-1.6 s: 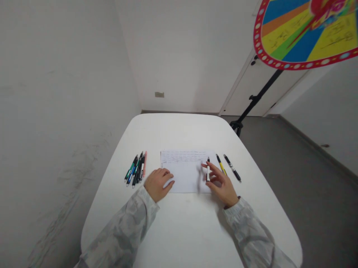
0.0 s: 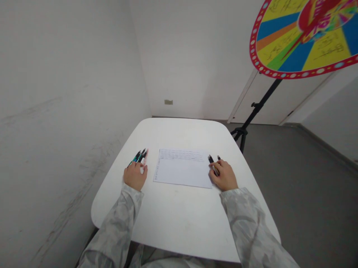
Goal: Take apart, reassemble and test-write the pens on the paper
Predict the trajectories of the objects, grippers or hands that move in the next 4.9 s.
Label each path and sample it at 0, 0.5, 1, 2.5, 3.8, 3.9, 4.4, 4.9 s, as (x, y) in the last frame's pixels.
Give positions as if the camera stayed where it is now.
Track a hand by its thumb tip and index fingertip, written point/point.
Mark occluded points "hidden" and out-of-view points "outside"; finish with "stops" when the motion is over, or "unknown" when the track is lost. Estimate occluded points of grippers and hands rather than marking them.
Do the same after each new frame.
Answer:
pink pen barrel: (145, 160) (167, 169) (181, 172) (182, 165) (176, 164) stops
small pink pen tip: hidden hidden hidden hidden (196, 162) (196, 162) (191, 168) (190, 168)
left hand: (145, 166)/(142, 167) (156, 174)/(155, 173) (168, 177)/(168, 176) (173, 165)/(173, 168) stops
right hand: (212, 170)/(210, 166) (207, 168)/(204, 164) (194, 168)/(196, 175) (193, 164)/(194, 170) (197, 162)/(197, 168) (198, 161)/(198, 168) (191, 170)/(193, 171) (192, 166)/(191, 157)

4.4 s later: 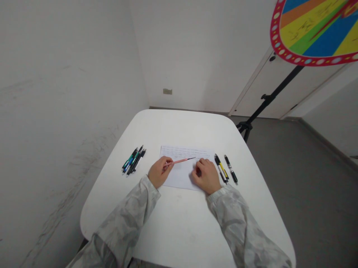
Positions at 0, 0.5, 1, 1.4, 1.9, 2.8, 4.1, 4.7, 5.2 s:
pink pen barrel: (176, 162) (177, 164) (167, 163) (170, 172) (164, 169) (173, 171) (176, 176) stops
thin ink refill: (191, 158) (192, 162) (202, 159) (193, 164) (186, 169) (179, 170) (179, 170) (180, 172) (182, 171)
left hand: (173, 164)/(173, 164) (175, 166)/(174, 167) (165, 165)/(163, 166) (171, 173)/(166, 174) (173, 170)/(173, 169) (177, 175)/(175, 176) (148, 172)/(142, 182) (181, 175)/(177, 175) (181, 174)/(176, 169)
right hand: (195, 171)/(197, 172) (196, 168)/(195, 157) (204, 160)/(201, 160) (196, 165)/(194, 164) (190, 168)/(189, 168) (185, 168)/(188, 171) (213, 169)/(212, 171) (184, 175)/(184, 172) (185, 172)/(185, 172)

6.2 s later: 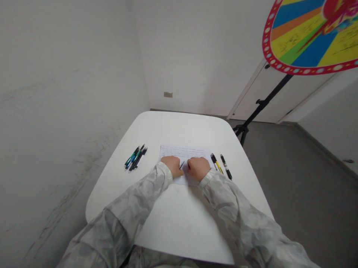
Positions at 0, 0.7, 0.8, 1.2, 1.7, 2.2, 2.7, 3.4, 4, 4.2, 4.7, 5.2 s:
pink pen barrel: (177, 163) (177, 163) (177, 163) (177, 163) (177, 163) (175, 168) (176, 167) (184, 157) (185, 153) (184, 155) (183, 152) (184, 155)
thin ink refill: (182, 165) (182, 168) (183, 168) (185, 169) (186, 169) (196, 162) (201, 159) (205, 156) (203, 157) (196, 160) (193, 157) (194, 161)
left hand: (181, 171)/(176, 170) (176, 173)/(176, 173) (176, 173)/(177, 173) (179, 175)/(179, 173) (180, 174)/(180, 173) (176, 171)/(172, 167) (174, 170)/(172, 171) (182, 167)/(181, 168) (182, 168)/(181, 169) (182, 169)/(181, 169) (180, 166)/(180, 166) (182, 168)/(181, 169)
right hand: (190, 168)/(190, 168) (192, 164)/(193, 164) (191, 164)/(192, 164) (191, 165)/(191, 165) (188, 168)/(189, 167) (194, 164)/(194, 164) (201, 158)/(200, 158) (208, 158)/(208, 160) (206, 161)/(206, 162) (195, 166)/(195, 165) (197, 167)/(197, 161) (198, 167)/(196, 166)

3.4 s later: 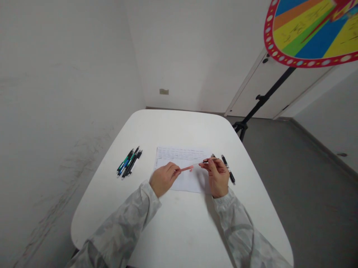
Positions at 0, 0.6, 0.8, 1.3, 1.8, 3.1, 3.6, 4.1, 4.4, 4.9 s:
thin ink refill: (207, 161) (205, 164) (197, 168) (193, 165) (195, 169) hidden hidden hidden hidden hidden
small pink pen tip: (191, 170) (191, 170) (191, 170) (191, 170) hidden (191, 169) (197, 165) (194, 166) stops
right hand: (209, 160)/(208, 162) (206, 163)/(206, 165) (195, 169)/(194, 168) (197, 170)/(196, 164) (198, 170)/(196, 169) (191, 171)/(190, 165) (198, 167)/(197, 165) (197, 169)/(195, 167) stops

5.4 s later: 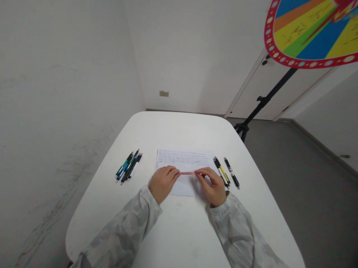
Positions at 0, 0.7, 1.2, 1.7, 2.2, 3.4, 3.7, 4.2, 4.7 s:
pink pen barrel: (185, 173) (188, 176) (188, 176) (190, 178) (190, 178) (219, 168) (225, 159) (218, 158) (216, 158)
left hand: (179, 175)/(180, 173) (182, 177)/(182, 176) (182, 178)/(182, 177) (183, 179)/(183, 178) (183, 180)/(184, 179) (180, 183)/(179, 176) (176, 185)/(175, 176) (176, 185)/(175, 175) (174, 191)/(176, 175)
right hand: (198, 175)/(195, 173) (199, 173)/(201, 183) (200, 174)/(201, 184) (201, 174)/(203, 185) (201, 173)/(204, 184) (226, 167)/(218, 167) (249, 147)/(236, 164) (237, 146)/(228, 161) (234, 145)/(225, 162)

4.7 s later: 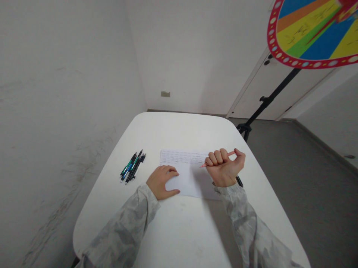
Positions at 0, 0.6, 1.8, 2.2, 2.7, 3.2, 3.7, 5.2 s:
pink pen barrel: (219, 159) (219, 159) (190, 165) (191, 165) (192, 165) (193, 165) (194, 165) (232, 177)
right hand: (238, 146)/(229, 162) (236, 146)/(227, 163) (182, 163)/(184, 166) (182, 163)/(185, 167) (183, 163)/(186, 166) (184, 162)/(187, 166) (185, 162)/(188, 166) (247, 185)/(229, 171)

